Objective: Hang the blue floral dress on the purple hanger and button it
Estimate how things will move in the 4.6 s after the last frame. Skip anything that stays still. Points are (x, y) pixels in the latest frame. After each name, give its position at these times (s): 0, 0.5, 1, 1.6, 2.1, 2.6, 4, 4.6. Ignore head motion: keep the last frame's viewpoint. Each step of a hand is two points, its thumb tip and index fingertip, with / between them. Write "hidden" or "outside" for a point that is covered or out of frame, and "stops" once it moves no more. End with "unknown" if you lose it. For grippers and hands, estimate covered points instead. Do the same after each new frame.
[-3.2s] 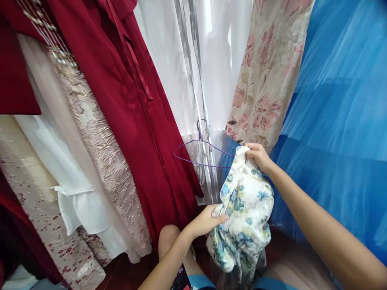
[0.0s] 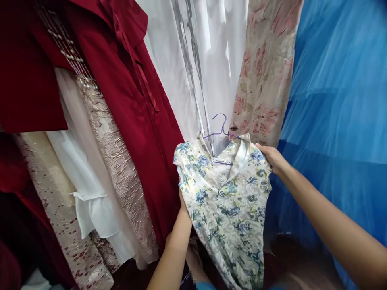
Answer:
blue floral dress: (227, 201) (220, 203) (216, 202) (230, 200) (228, 199) (220, 202) (236, 209) (253, 208)
purple wire hanger: (223, 141) (213, 154) stops
left hand: (181, 178)/(195, 175) (192, 202)/(188, 199) (189, 203)/(187, 200) (221, 223)/(217, 215) (227, 224)/(233, 220) (215, 190)/(219, 188) (199, 181)/(201, 184) (236, 188)/(238, 192)
right hand: (252, 145)/(252, 153) (247, 153)/(249, 156) (210, 209)/(214, 216) (218, 215)/(223, 227) (217, 173)/(219, 181) (213, 156)/(215, 164) (228, 195)/(231, 203) (246, 216)/(250, 217)

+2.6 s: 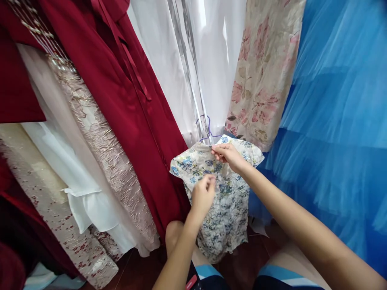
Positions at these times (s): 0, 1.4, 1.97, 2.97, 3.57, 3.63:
blue floral dress: (219, 192) (234, 198) (251, 196) (245, 234) (215, 199) (211, 195)
left hand: (213, 181)/(217, 179) (197, 172)/(198, 175) (235, 178)/(236, 181) (230, 206)/(230, 208) (179, 173)/(182, 168) (178, 166)/(181, 161)
right hand: (211, 146)/(213, 154) (226, 184)/(229, 192) (244, 203)/(247, 204) (235, 194)/(238, 199) (234, 164)/(231, 163) (233, 162)/(229, 161)

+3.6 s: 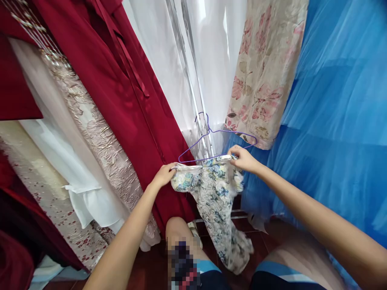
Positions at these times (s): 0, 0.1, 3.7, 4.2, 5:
blue floral dress: (213, 197) (210, 193) (190, 200) (198, 197) (208, 193)
purple wire hanger: (214, 143) (214, 143) hidden hidden (199, 146)
right hand: (233, 163)/(230, 161) (232, 161)/(228, 159) (242, 211)/(228, 197) (238, 213)/(236, 203) (215, 192)/(221, 201)

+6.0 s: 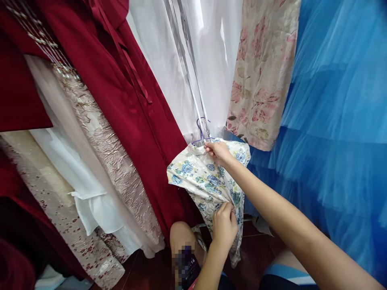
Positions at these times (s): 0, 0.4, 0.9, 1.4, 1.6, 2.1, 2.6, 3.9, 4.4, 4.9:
blue floral dress: (215, 184) (215, 192) (214, 183) (219, 183) (226, 191) (240, 223) (244, 218) (226, 193) (213, 177) (215, 186)
left hand: (229, 213)/(235, 213) (201, 154)/(204, 147) (192, 141)/(195, 145) (165, 161)/(169, 162) (184, 171)/(186, 174) (233, 176)/(236, 182) (226, 180)/(231, 172) (185, 198)/(184, 201) (175, 156)/(177, 152) (181, 152)/(179, 151)
right hand: (204, 144)/(206, 149) (204, 148)/(209, 154) (204, 160)/(211, 164) (214, 182)/(220, 185) (221, 183)/(227, 188) (231, 184)/(236, 192) (234, 180)/(233, 186) (220, 143)/(222, 146) (223, 144)/(222, 145) (241, 146)/(242, 152)

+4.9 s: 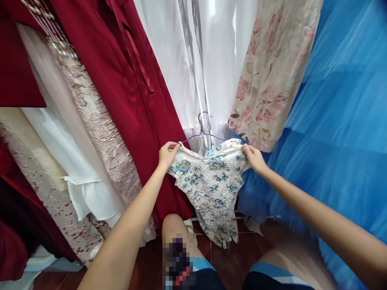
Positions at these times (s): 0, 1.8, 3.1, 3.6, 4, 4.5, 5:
blue floral dress: (212, 184) (220, 191) (218, 187) (219, 182) (218, 180) (222, 180) (218, 185)
purple wire hanger: (203, 139) hidden (213, 140) stops
right hand: (242, 146)/(242, 152) (260, 138)/(262, 147) (245, 177)/(247, 173) (217, 182)/(220, 189) (217, 195)/(220, 203) (218, 199)/(220, 207) (215, 151)/(215, 154)

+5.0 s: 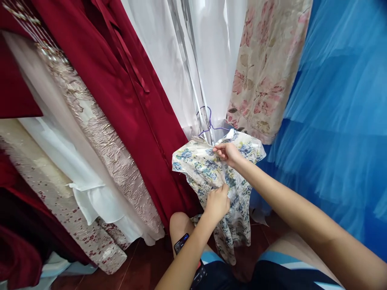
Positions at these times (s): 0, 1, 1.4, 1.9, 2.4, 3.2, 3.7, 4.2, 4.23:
blue floral dress: (221, 179) (222, 173) (225, 169) (226, 172) (226, 169) (231, 177) (237, 176) (236, 194) (236, 195)
left hand: (225, 197)/(228, 193) (214, 138)/(217, 139) (182, 134)/(184, 135) (174, 160)/(174, 159) (182, 151)/(184, 147) (214, 174)/(211, 169) (229, 158)/(231, 162) (224, 164)/(226, 168) (223, 164)/(225, 168)
right hand: (215, 146)/(216, 149) (215, 142)/(217, 148) (219, 164)/(222, 170) (224, 178)/(226, 184) (219, 183)/(221, 189) (221, 185)/(222, 191) (234, 156)/(235, 151) unknown

